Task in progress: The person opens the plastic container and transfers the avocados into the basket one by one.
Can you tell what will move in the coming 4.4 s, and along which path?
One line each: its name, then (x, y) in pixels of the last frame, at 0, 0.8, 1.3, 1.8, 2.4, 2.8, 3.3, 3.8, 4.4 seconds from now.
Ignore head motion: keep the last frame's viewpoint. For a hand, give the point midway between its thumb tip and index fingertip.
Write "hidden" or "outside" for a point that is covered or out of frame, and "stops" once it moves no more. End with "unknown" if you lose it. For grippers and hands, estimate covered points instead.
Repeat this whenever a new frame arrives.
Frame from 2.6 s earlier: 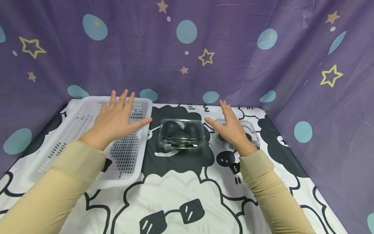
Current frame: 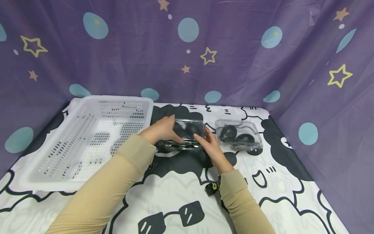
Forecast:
left hand: (174, 126) (170, 133) (171, 134) (172, 133) (173, 134) (173, 132) (171, 128) (171, 119) (167, 116)

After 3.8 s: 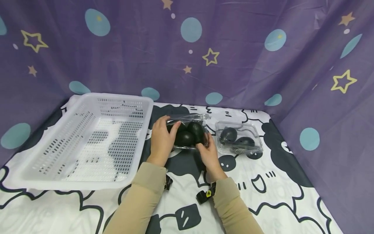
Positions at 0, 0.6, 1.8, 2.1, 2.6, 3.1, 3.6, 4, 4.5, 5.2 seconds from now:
left hand: (170, 119) (166, 117) (160, 108) (160, 108) (160, 108) (164, 110) (176, 116) (182, 120) (186, 133) (188, 138)

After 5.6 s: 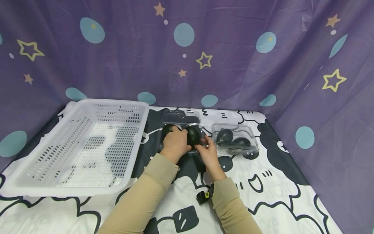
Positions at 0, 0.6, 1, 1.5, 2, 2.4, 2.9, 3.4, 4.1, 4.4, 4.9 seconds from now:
dark green avocado: hidden (181, 139) (181, 138) (182, 136) (184, 132) (186, 128) (186, 122) (179, 111) (170, 98) (162, 88) (145, 89)
left hand: (183, 141) (182, 138) (183, 136) (182, 133) (183, 127) (186, 122) (183, 112) (171, 97) (166, 86) (160, 77) (140, 77)

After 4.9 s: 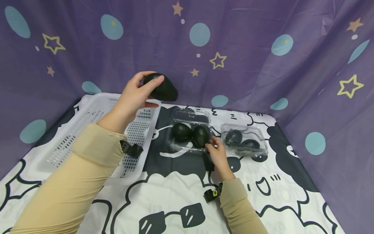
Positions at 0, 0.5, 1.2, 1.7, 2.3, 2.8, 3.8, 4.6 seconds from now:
dark green avocado: (160, 87) (146, 94) (135, 106) (131, 117) (132, 123) (132, 128) (133, 134) (132, 134)
left hand: (156, 75) (139, 83) (127, 97) (125, 108) (125, 115) (126, 120) (127, 128) (124, 126)

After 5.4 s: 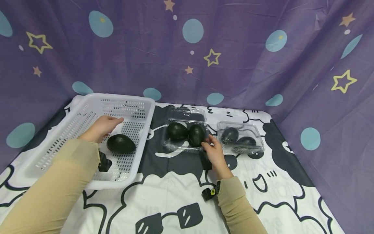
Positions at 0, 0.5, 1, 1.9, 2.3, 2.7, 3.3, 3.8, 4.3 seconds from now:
left hand: (115, 119) (122, 112) (135, 102) (157, 102) (168, 106) (175, 110) (181, 115) (184, 118) (188, 122)

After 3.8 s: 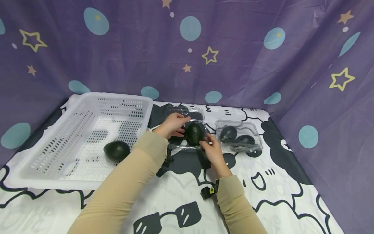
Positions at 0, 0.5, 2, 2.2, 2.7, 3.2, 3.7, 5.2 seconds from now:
dark green avocado: (195, 134) (195, 134) (196, 134) (196, 134) (196, 133) (195, 132) (193, 126) (180, 109)
left hand: (182, 117) (186, 121) (193, 127) (193, 126) (193, 125) (193, 123) (191, 117) (176, 101)

